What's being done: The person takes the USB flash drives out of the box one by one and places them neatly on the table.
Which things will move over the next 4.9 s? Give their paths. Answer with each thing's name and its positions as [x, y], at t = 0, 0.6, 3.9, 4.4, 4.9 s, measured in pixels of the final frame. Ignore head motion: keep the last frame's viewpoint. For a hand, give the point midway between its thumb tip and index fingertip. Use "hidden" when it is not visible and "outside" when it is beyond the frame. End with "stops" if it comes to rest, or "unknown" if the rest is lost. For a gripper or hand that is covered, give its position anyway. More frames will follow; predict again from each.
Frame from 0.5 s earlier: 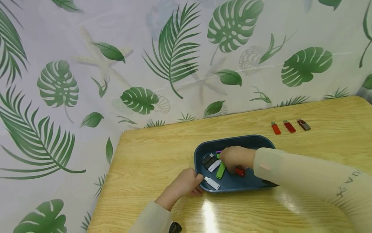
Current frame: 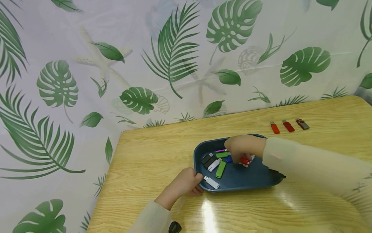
red USB flash drive: [245, 161] [258, 147] hidden [315, 120] [315, 120]
right hand: [237, 155] [251, 142] unknown

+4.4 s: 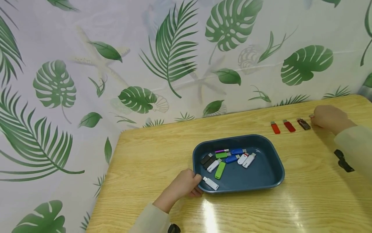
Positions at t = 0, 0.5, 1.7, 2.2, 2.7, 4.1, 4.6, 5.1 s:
right hand: [311, 121] [314, 116] [270, 119] [254, 127] [245, 144] [227, 153] unknown

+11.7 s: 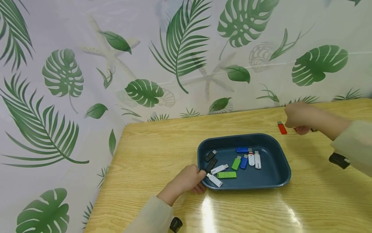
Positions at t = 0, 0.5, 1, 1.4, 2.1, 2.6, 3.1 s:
right hand: [286, 125] [270, 136] [260, 148] [254, 150] [257, 154] [253, 154] [254, 147]

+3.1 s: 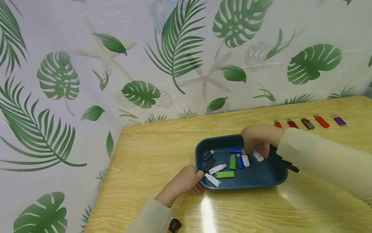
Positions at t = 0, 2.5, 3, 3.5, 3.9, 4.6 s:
white USB flash drive: [257, 155] hidden [289, 144] stops

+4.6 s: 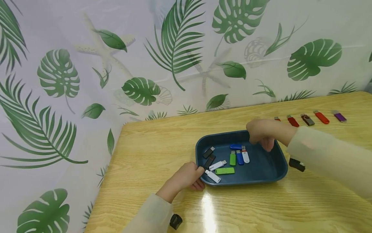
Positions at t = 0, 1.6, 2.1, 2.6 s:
right hand: [255, 140] [242, 149] stops

